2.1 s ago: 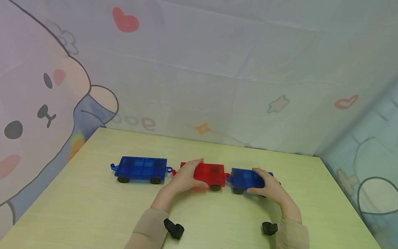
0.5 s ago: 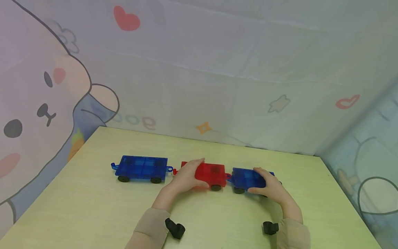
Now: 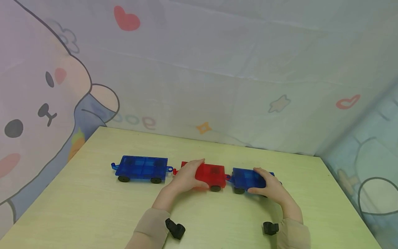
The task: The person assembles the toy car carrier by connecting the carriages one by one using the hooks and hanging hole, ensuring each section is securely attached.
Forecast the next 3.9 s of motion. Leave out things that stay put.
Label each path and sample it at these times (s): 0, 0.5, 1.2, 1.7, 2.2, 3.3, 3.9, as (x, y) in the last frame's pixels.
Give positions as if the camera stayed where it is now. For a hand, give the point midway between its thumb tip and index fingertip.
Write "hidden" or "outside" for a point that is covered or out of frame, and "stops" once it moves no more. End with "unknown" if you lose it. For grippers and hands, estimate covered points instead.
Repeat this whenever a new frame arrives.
left hand: (206, 169) (205, 170) (205, 169) (204, 166) (192, 156) (168, 161) (163, 163)

